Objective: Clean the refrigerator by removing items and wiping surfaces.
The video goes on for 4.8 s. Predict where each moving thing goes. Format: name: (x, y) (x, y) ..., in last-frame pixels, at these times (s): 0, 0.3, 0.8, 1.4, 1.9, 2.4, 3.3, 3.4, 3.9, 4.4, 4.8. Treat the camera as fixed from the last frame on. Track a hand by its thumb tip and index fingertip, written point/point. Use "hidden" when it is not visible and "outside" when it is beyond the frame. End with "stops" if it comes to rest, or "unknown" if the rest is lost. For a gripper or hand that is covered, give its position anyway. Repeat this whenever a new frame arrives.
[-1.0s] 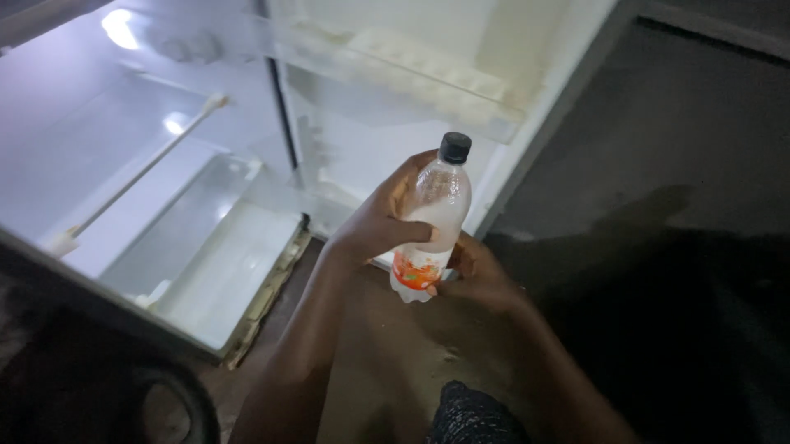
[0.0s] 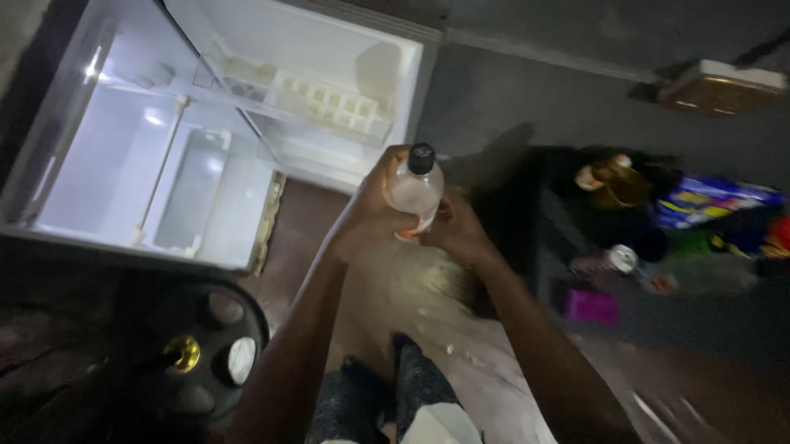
clear plastic bottle with black cap and orange label: (415, 195) (445, 202) (552, 226) (652, 225) (651, 228) (640, 230) (635, 216) stops
purple sponge: (591, 306) (591, 306) (591, 306) (591, 306) (591, 306) (591, 306) (607, 332) (613, 330) (604, 330) (632, 334) (641, 296)
left hand: (420, 222)/(425, 154) (462, 230)/(461, 155) (598, 263)/(559, 188) (701, 247)/(678, 197) (669, 245)/(657, 201) (638, 245)/(643, 206) (601, 315)/(602, 313) (609, 318)/(619, 322) (609, 332)/(622, 328) (660, 331)/(642, 297) (687, 294)/(662, 288)
right hand: (409, 240)/(416, 191) (442, 252)/(455, 182) (558, 252)/(587, 207) (729, 246)/(733, 214) (716, 240)/(716, 217) (710, 236)/(715, 217) (709, 309)/(707, 305) (699, 314)/(699, 302) (670, 318)/(676, 303) (695, 334)/(692, 312) (722, 290)/(713, 270)

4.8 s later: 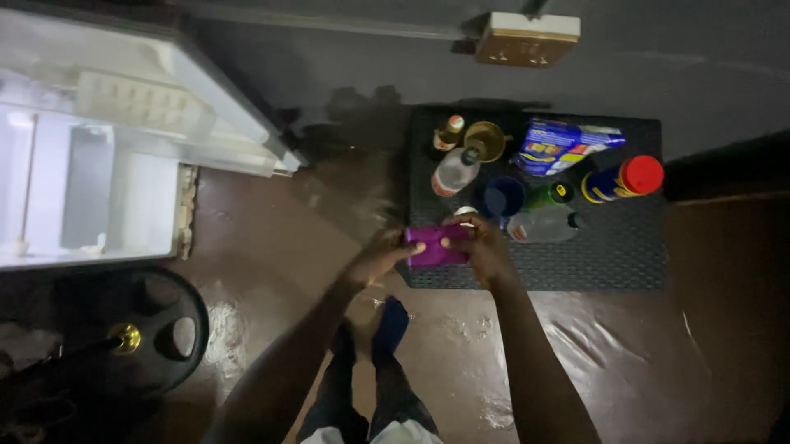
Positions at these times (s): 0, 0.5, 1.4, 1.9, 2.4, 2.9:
purple sponge: (438, 244) (340, 224) (101, 204) (16, 197) outside (7, 208)
left hand: (424, 249)/(422, 243) (330, 247)/(311, 223) (44, 216)/(44, 207) outside outside outside
right hand: (444, 243)/(447, 224) (337, 237)/(341, 212) (54, 205)/(59, 189) outside outside (6, 212)/outside

